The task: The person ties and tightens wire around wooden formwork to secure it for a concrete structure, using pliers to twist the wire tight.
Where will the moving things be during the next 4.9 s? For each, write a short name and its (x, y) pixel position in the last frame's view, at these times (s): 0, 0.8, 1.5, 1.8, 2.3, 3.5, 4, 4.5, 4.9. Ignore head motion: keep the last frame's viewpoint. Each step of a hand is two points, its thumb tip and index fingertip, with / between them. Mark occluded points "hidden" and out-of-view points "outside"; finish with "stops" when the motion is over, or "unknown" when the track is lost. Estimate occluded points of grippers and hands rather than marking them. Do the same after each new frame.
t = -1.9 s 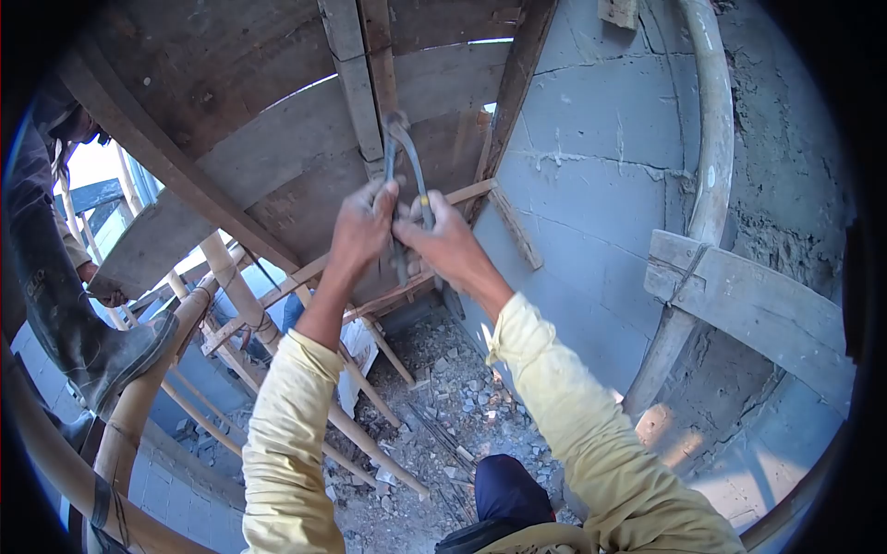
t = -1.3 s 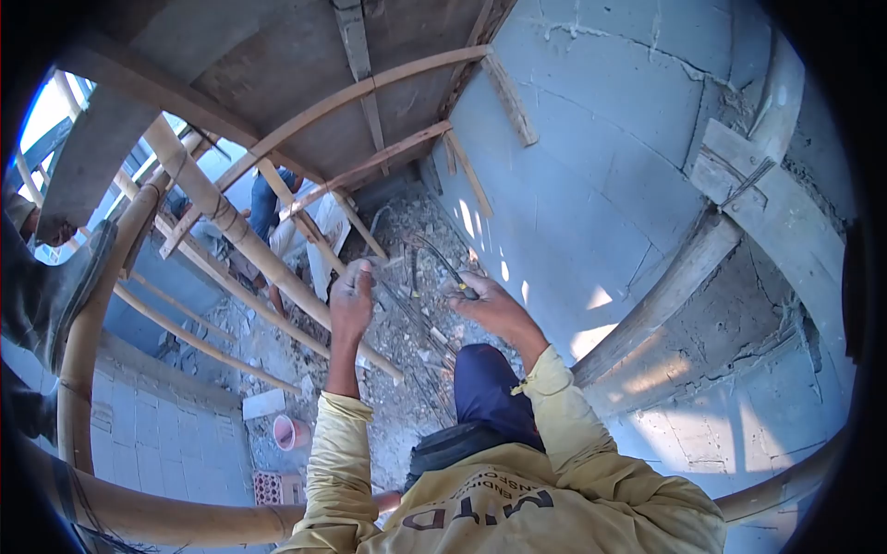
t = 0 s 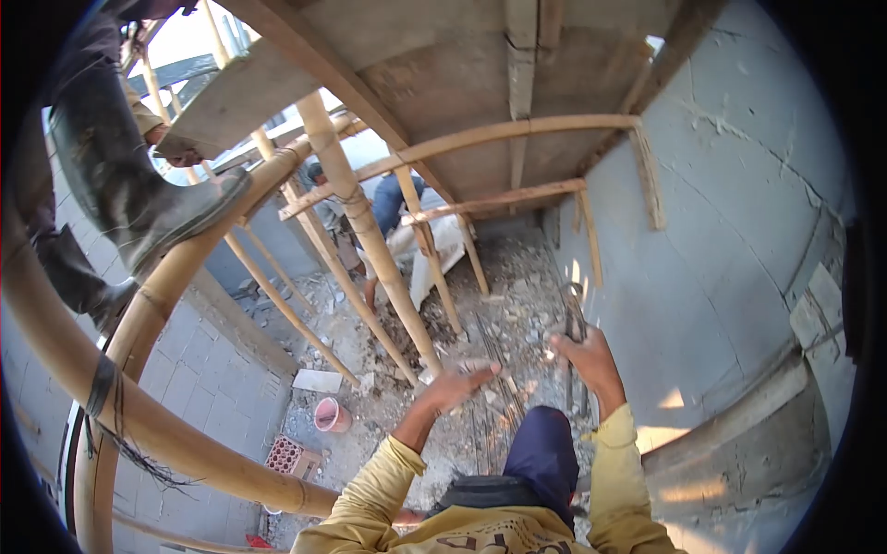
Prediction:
metal pincer pliers: (575, 337) (576, 372) (573, 404) (569, 407) (568, 403) (599, 384) (594, 386) (595, 373) (591, 372)
left hand: (499, 367)/(498, 378) (494, 402)/(489, 413) (497, 440)/(493, 446) (495, 446)/(491, 456) (500, 444)/(497, 455) (515, 303)/(499, 277) outside outside outside
right hand: (554, 338)/(555, 341) (557, 365)/(562, 365) (556, 400)/(559, 401) (549, 408)/(556, 408) (549, 406)/(554, 405) (588, 370)/(589, 378) (586, 373)/(587, 379) stops

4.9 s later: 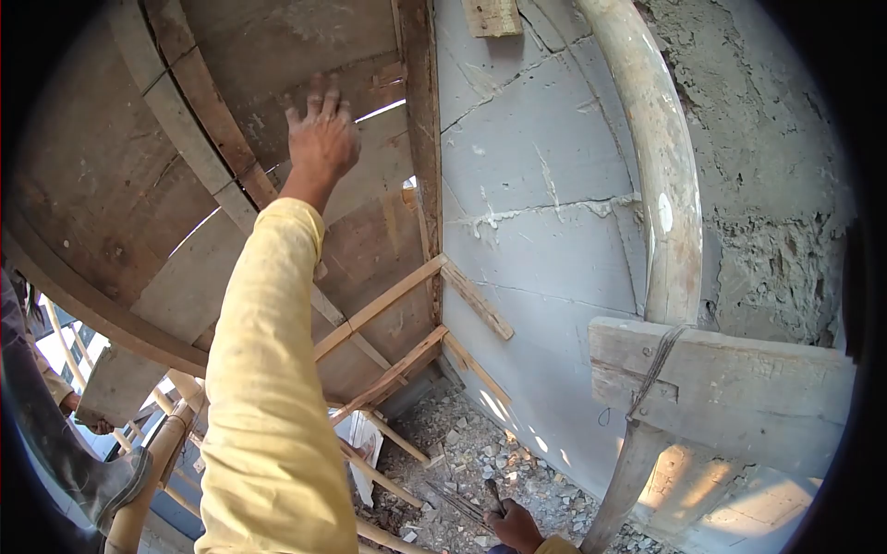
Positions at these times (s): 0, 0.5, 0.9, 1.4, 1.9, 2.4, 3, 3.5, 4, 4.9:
metal pincer pliers: (498, 504) (492, 505) (490, 503) (488, 506) (500, 514) (491, 507) (489, 506) (488, 506) (505, 499) (426, 247)
left hand: (354, 135)/(343, 96) (356, 146)/(341, 109) (351, 143)/(324, 111) (354, 162)/(339, 130) (354, 141)/(341, 97) (358, 150)/(340, 117) (235, 164)/(192, 133) (219, 165)/(170, 143) (167, 167)/(171, 159) (178, 163)/(179, 161)
right hand: (488, 513)/(496, 513) (487, 512)/(493, 509) (485, 513)/(491, 510) (483, 514)/(488, 509) (480, 519)/(487, 509) (482, 516)/(487, 507) (483, 518)/(487, 516) (481, 515)/(486, 516) (488, 495)/(494, 499) (425, 205)/(422, 214)

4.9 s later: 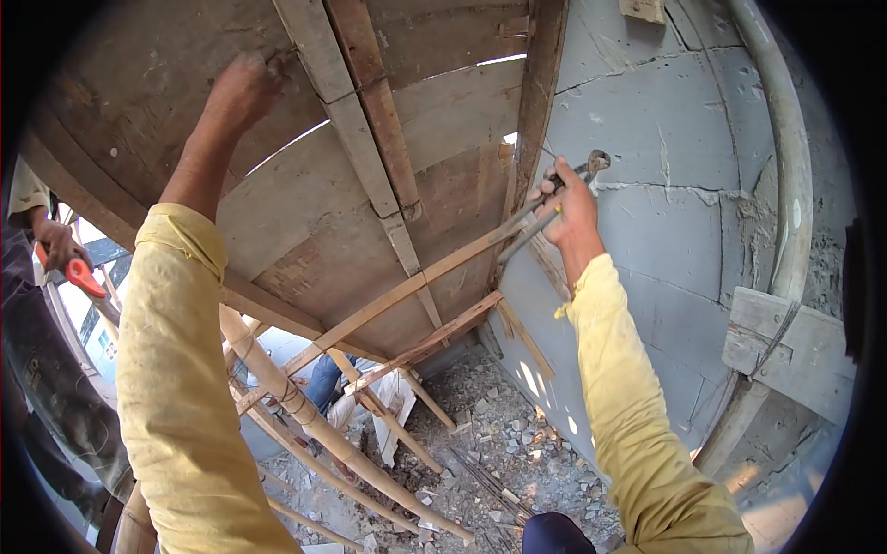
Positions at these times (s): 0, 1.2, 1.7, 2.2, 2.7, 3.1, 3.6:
metal pincer pliers: (554, 201) (532, 166) (511, 165) (502, 160) (496, 155) (495, 154) (503, 162)
thin tie wire: hidden (456, 133) (450, 115) (443, 114) (437, 116) (435, 110) (432, 135)
left hand: (282, 65)/(279, 66) (336, 162)/(324, 152) (341, 164)/(319, 145) (340, 163)/(319, 143) (339, 163)/(320, 150) stops
right hand: (559, 158)/(554, 167) (524, 137)/(521, 147) (507, 122)/(507, 133) (505, 118)/(501, 125) (492, 114)/(492, 125) (499, 118)/(493, 123) (488, 149)/(484, 148)

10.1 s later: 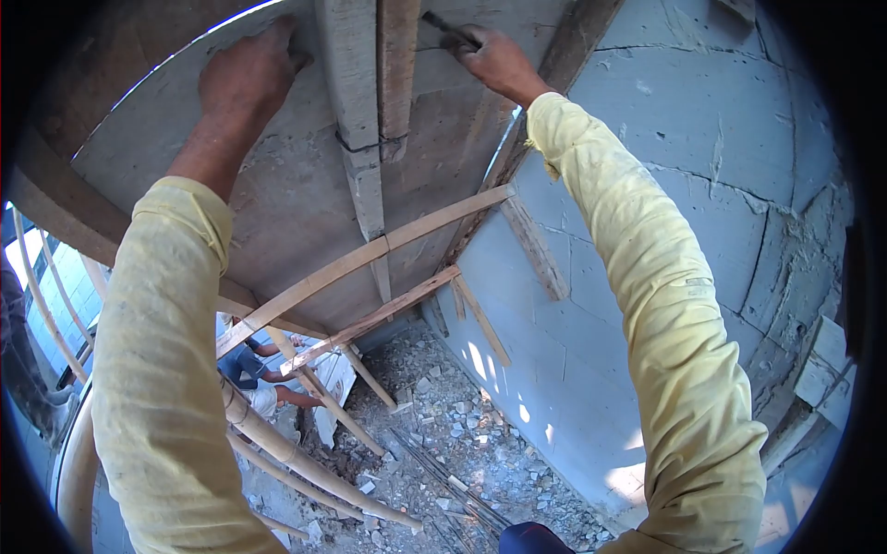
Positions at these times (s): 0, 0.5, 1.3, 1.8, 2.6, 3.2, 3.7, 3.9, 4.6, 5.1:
metal pincer pliers: (455, 33) (445, 48) (439, 42) (458, 70) (436, 59) (461, 57) (438, 38) (437, 38) (460, 68) (477, 104)
thin tie wire: (430, 48) (426, 61) hidden hidden (317, 69) (313, 72) (313, 64) stops
left hand: (305, 56)/(285, 25) (304, 58)/(285, 24) (302, 57)/(286, 27) (298, 67)/(282, 29) (304, 83)/(296, 62) (298, 82)/(281, 70) (294, 59)/(287, 32) (282, 54)/(296, 31) (299, 93)/(290, 78) (282, 89)/(284, 83)
right hand: (452, 47)/(451, 37) (454, 60)/(446, 43) (426, 50)/(428, 38) (427, 52)/(424, 55) (418, 45)/(417, 47) (440, 51)/(446, 59) (437, 44)/(441, 47) (436, 45)/(440, 48) (433, 56)/(443, 71) (447, 54)/(457, 69)

